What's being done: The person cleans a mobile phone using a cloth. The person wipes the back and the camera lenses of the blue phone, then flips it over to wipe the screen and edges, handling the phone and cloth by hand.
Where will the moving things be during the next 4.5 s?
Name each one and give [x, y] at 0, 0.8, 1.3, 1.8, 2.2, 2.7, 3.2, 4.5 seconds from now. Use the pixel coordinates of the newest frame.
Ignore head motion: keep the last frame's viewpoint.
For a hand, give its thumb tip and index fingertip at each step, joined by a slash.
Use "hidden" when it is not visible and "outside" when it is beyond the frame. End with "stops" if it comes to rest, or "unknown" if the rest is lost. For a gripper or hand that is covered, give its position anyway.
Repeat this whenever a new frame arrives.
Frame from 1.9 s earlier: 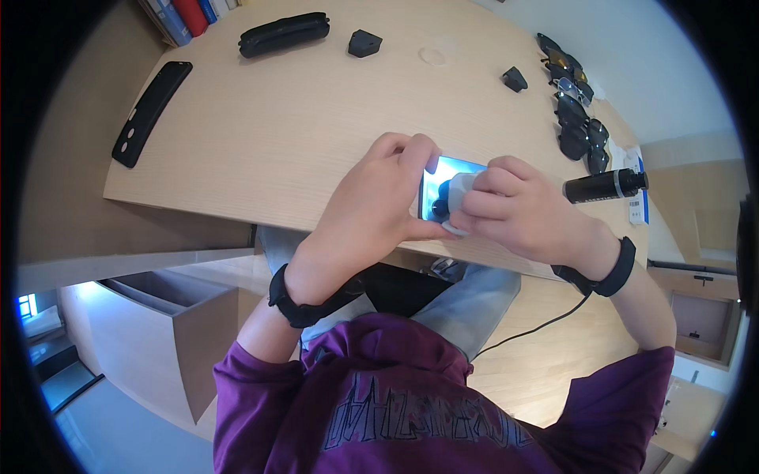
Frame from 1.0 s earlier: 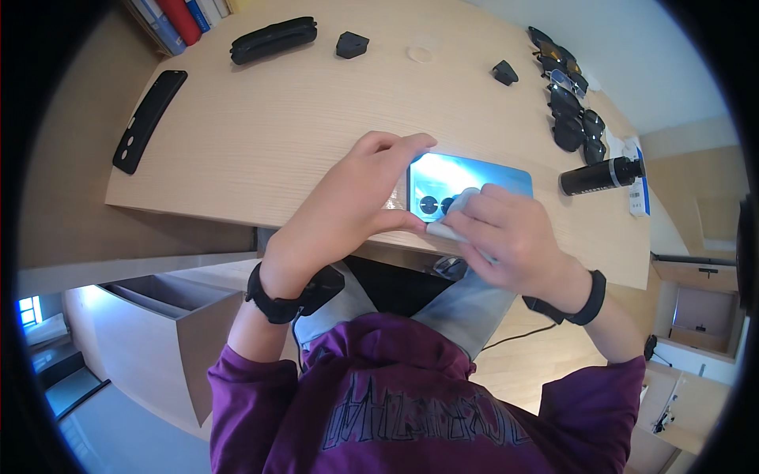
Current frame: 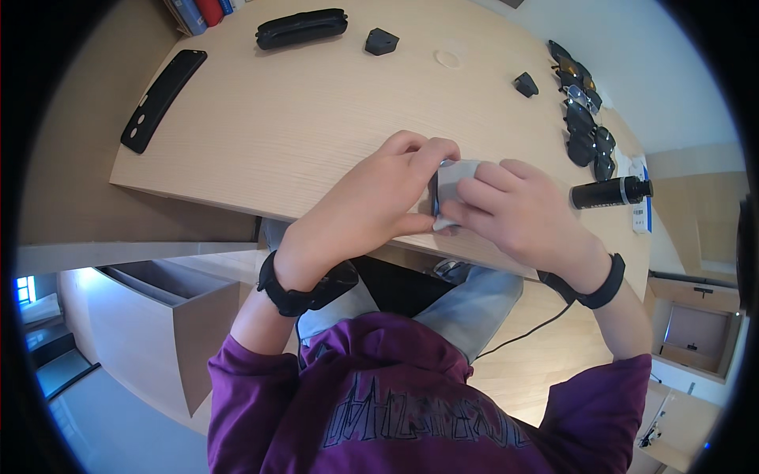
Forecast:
grey cleaning cloth: [454, 187] [481, 203] [457, 190] [474, 199] [498, 207] [505, 206] [501, 215] [495, 217]
left hand: [429, 221]/[453, 154] [435, 223]/[450, 148] [429, 223]/[449, 148] [434, 225]/[446, 151] [434, 227]/[443, 153] [428, 229]/[436, 156] [419, 229]/[434, 165] [418, 225]/[430, 159]
right hand: [470, 229]/[462, 214] [489, 239]/[476, 221] [457, 231]/[452, 208] [475, 241]/[466, 214] [499, 245]/[493, 220] [497, 224]/[505, 191] [491, 246]/[484, 215] [500, 221]/[500, 202]

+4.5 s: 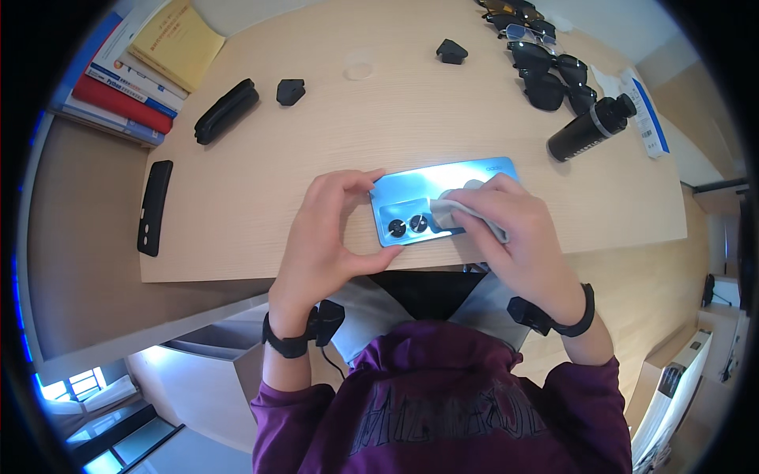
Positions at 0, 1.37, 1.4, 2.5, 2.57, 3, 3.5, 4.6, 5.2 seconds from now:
blue smartphone: [446, 198] [442, 180] [439, 181] [436, 170] [434, 171] [429, 171] [435, 177] [451, 176] [439, 179]
grey cleaning cloth: [463, 211] [610, 176] [608, 174] [597, 190] [597, 190] [597, 190] [597, 190] [597, 190] [519, 165]
black spray bottle: [589, 129] [589, 129] [589, 129] [460, 176] [456, 176] [439, 174] [464, 162] [576, 119] [576, 119]
left hand: [389, 244]/[370, 183] [383, 221]/[363, 153] [379, 223]/[359, 154] [443, 214]/[390, 135] [441, 214]/[390, 137] [440, 211]/[390, 135] [439, 211]/[386, 133] [441, 217]/[389, 140] [415, 227]/[375, 135]
right hand: [464, 215]/[455, 196] [592, 207]/[591, 176] [596, 203]/[595, 172] [416, 183]/[467, 180] [412, 181]/[463, 179] [397, 179]/[452, 179] [425, 164]/[470, 169] [584, 180]/[609, 137] [527, 182]/[516, 147]

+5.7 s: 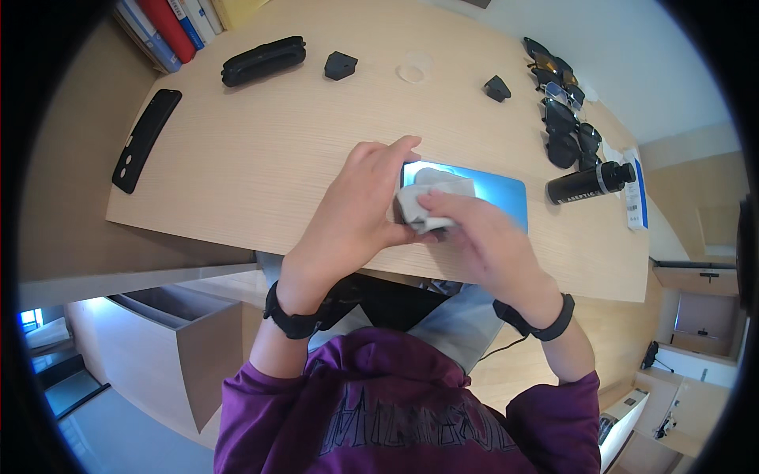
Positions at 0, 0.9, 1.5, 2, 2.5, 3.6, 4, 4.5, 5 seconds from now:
blue smartphone: [467, 193] [464, 197] [465, 199] [467, 197] [464, 201] [462, 201] [462, 204] [461, 205] [445, 202]
grey cleaning cloth: [432, 203] [422, 214] [478, 220] [412, 213] [489, 213] [469, 228] [545, 226] [500, 209] [443, 204]
left hand: [425, 236]/[418, 140] [404, 227]/[419, 150] [424, 237]/[417, 152] [399, 227]/[422, 156] [422, 239]/[418, 157] [416, 236]/[416, 162] [419, 248]/[418, 174] [421, 251]/[421, 179] [421, 239]/[424, 174]
right hand: [443, 235]/[433, 205] [434, 250]/[424, 226] [486, 239]/[479, 219] [417, 241]/[406, 217] [493, 242]/[481, 215] [479, 258]/[470, 227] [559, 239]/[559, 220] [503, 241]/[494, 209] [460, 217]/[439, 194]

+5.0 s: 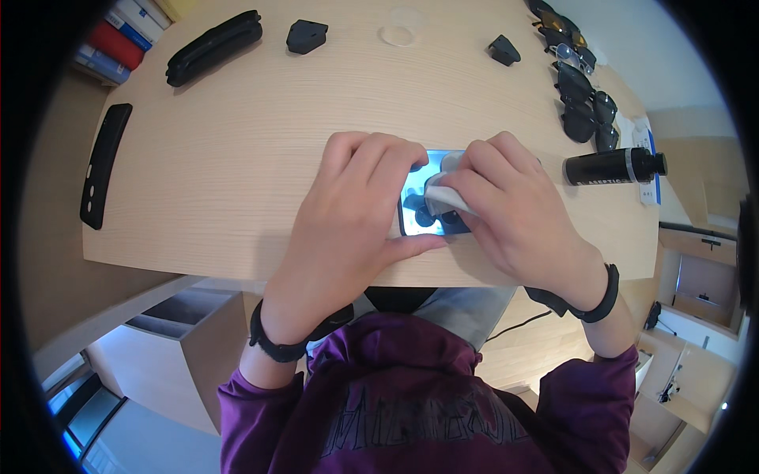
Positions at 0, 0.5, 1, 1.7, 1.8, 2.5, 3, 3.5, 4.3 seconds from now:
blue smartphone: [451, 193] [469, 187] [461, 183] [465, 182] [463, 182] [465, 186] [464, 184] [466, 182] [459, 176]
grey cleaning cloth: [448, 194] [472, 224] [461, 198] [485, 202] [482, 213] [481, 194] [446, 201] [418, 202] [432, 210]
left hand: [423, 235]/[423, 162] [423, 236]/[426, 157] [414, 227]/[427, 160] [429, 235]/[412, 154] [428, 236]/[412, 153] [427, 235]/[419, 153] [417, 241]/[404, 156] [402, 219]/[402, 155] [419, 267]/[410, 160]
right hand: [467, 207]/[443, 184] [475, 249]/[463, 223] [466, 227]/[449, 214] [495, 222]/[473, 202] [492, 234]/[470, 214] [484, 213]/[473, 186] [451, 217]/[454, 194] [418, 239]/[401, 214] [431, 257]/[414, 229]

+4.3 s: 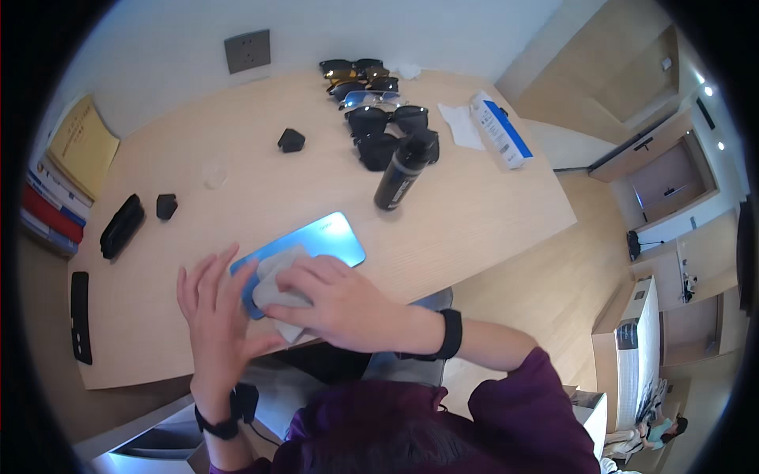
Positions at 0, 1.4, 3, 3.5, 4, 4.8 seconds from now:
white and blue carton: [500, 130] [519, 142] [462, 182] stops
left hand: [292, 335]/[246, 264] [280, 338]/[269, 305] stops
right hand: [302, 324]/[270, 309] [526, 189]/[537, 165] [469, 243]/[490, 203] [470, 244]/[485, 206] [469, 244]/[483, 207] [468, 245]/[481, 211]

